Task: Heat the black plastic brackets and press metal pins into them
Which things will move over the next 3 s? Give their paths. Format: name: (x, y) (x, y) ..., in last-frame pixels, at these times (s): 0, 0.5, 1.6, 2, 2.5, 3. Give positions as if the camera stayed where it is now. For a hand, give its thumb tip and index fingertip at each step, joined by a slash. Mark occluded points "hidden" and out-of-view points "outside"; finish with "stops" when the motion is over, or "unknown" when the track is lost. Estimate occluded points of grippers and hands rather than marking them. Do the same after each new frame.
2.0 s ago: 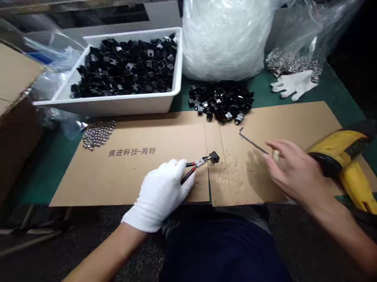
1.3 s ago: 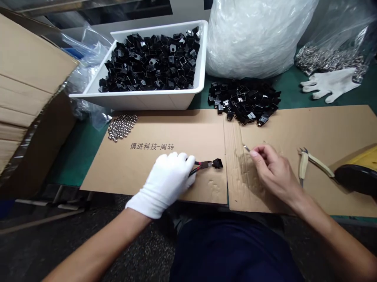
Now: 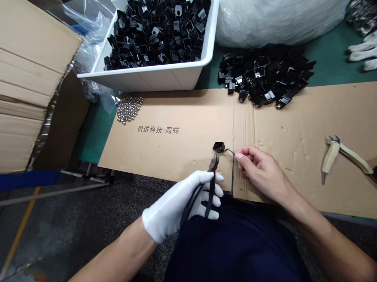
red and black handled pliers: (211, 170) (197, 152) (199, 158) (201, 157) (201, 164) (204, 166)
metal hex key: (233, 154) (236, 153) (228, 154) (228, 155) (223, 152) (226, 153)
black plastic bracket: (219, 146) (219, 146) (214, 152) (213, 151) (215, 154) (217, 157)
left hand: (215, 174)/(225, 180) (201, 166)/(203, 167) (200, 161)/(205, 170) (203, 161)/(209, 170) (202, 171)/(209, 175) (203, 169)/(213, 178)
right hand: (236, 153)/(236, 160) (240, 154)/(239, 160) (231, 156)/(230, 160) (232, 156)/(230, 159) (225, 153)/(223, 157) (228, 155)/(226, 158)

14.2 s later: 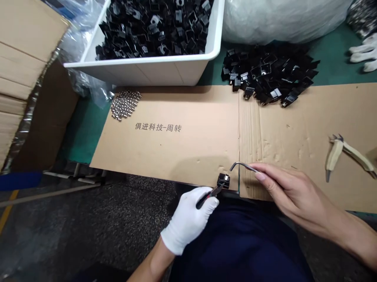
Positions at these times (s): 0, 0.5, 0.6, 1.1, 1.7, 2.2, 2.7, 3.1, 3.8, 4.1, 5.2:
red and black handled pliers: (211, 195) (211, 194) (211, 195) (215, 193) (215, 180) (213, 184) (213, 182) (214, 184) (213, 186) (214, 188) (215, 190)
metal hex key: (249, 167) (238, 172) (237, 176) (239, 177) (236, 168) (229, 172) (227, 173) (229, 176) (235, 176) (235, 173) (234, 167)
black plastic bracket: (223, 181) (223, 183) (223, 183) (224, 181) (219, 168) (214, 171) (214, 170) (216, 173) (218, 177) (220, 177) (222, 178)
small metal pin: (226, 178) (226, 180) (227, 180) (227, 177) (224, 166) (219, 169) (218, 169) (221, 172) (222, 174) (224, 174) (226, 174)
left hand: (217, 197)/(217, 198) (215, 197)/(215, 197) (215, 198)/(215, 198) (215, 193)/(215, 208) (214, 182)/(222, 201) (213, 184)/(221, 203) (213, 185)/(221, 205) (214, 187)/(220, 205) (213, 191)/(216, 203) (214, 192)/(214, 203) (215, 193)/(213, 205)
right hand: (259, 179)/(246, 168) (249, 184)/(237, 175) (248, 186)/(236, 179) (247, 184)/(241, 194) (240, 176)/(233, 183) (233, 179)/(226, 186) (229, 184)/(222, 191) (233, 187)/(225, 193) (239, 182)/(235, 195) (238, 175)/(241, 192) (238, 169)/(247, 181)

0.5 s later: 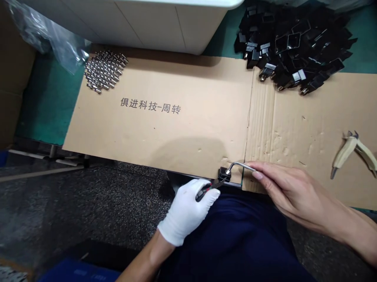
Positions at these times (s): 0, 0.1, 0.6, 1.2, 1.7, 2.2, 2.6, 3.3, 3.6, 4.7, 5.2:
red and black handled pliers: (210, 186) (210, 187) (216, 186) (217, 172) (214, 176) (214, 174) (215, 176) (212, 178) (213, 179) (214, 181) (214, 182)
metal hex key: (247, 166) (245, 170) (249, 172) (245, 161) (236, 165) (232, 166) (234, 169) (242, 169) (243, 166) (240, 160) (234, 154)
black plastic bracket: (224, 175) (224, 175) (227, 174) (222, 159) (216, 162) (216, 161) (218, 165) (219, 168) (220, 168) (222, 170) (224, 170)
small metal pin: (228, 172) (228, 172) (232, 171) (230, 157) (222, 160) (221, 160) (223, 163) (225, 166) (227, 166) (229, 166) (230, 166)
left hand: (215, 190)/(214, 189) (215, 190)/(214, 189) (218, 187)/(215, 202) (216, 175)/(223, 194) (215, 176)/(222, 196) (214, 178)/(221, 198) (216, 180)/(221, 198) (213, 183)/(214, 195) (213, 184)/(213, 195) (215, 185)/(211, 197) (217, 187)/(211, 193)
right hand: (258, 180)/(245, 169) (256, 181)/(243, 173) (258, 181)/(248, 190) (251, 171)/(239, 178) (240, 174)/(229, 180) (234, 177)/(224, 184) (238, 182)/(227, 186) (247, 177)/(239, 190) (247, 170)/(246, 187) (245, 162)/(253, 174) (235, 144)/(254, 156)

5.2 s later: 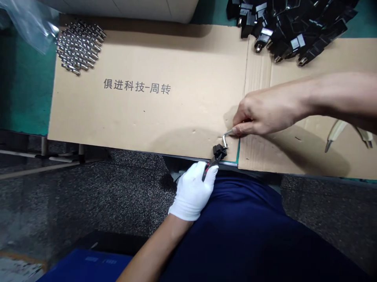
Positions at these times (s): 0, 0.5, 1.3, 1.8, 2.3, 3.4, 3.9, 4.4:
red and black handled pliers: (210, 164) (210, 164) (213, 163) (195, 146) hidden (206, 127) (215, 130) (216, 131)
metal hex key: (229, 132) (225, 138) hidden hidden (240, 135) (248, 134) (256, 129) (253, 127)
black plastic bracket: (219, 152) (221, 152) (218, 152) (202, 132) hidden hidden hidden hidden
small metal pin: (225, 146) (226, 146) hidden hidden (228, 141) (236, 129) (240, 123) (242, 123)
left hand: (213, 168)/(208, 175) (215, 168)/(208, 172) (213, 166)/(211, 173) (194, 146)/(203, 169) outside (199, 136)/(196, 133) (211, 138)/(199, 137) (218, 139)/(198, 141)
right hand: (229, 122)/(249, 133) (238, 137)/(256, 148) unknown

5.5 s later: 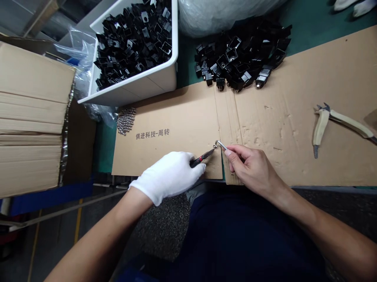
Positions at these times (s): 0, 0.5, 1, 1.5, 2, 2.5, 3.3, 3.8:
red and black handled pliers: (200, 159) (199, 156) (198, 154) (198, 154) (200, 152) (201, 155) (204, 132) (200, 123)
metal hex key: (223, 146) (223, 147) (222, 148) (221, 149) (220, 150) (248, 128) (267, 124) (267, 124)
small metal pin: (215, 146) (215, 145) (214, 145) (213, 146) (213, 147) (217, 145) (213, 111) (203, 102)
left hand: (207, 162)/(193, 175) (206, 161)/(192, 174) (206, 159)/(191, 171) (203, 159)/(188, 167) (203, 158)/(185, 166) (207, 159)/(202, 166) (209, 133)/(209, 146) (202, 125)/(210, 136)
right hand: (228, 152)/(222, 155) (227, 153)/(224, 159) (226, 153)/(223, 159) (226, 154)/(223, 161) (226, 154)/(222, 162) (254, 135)/(243, 131) unknown

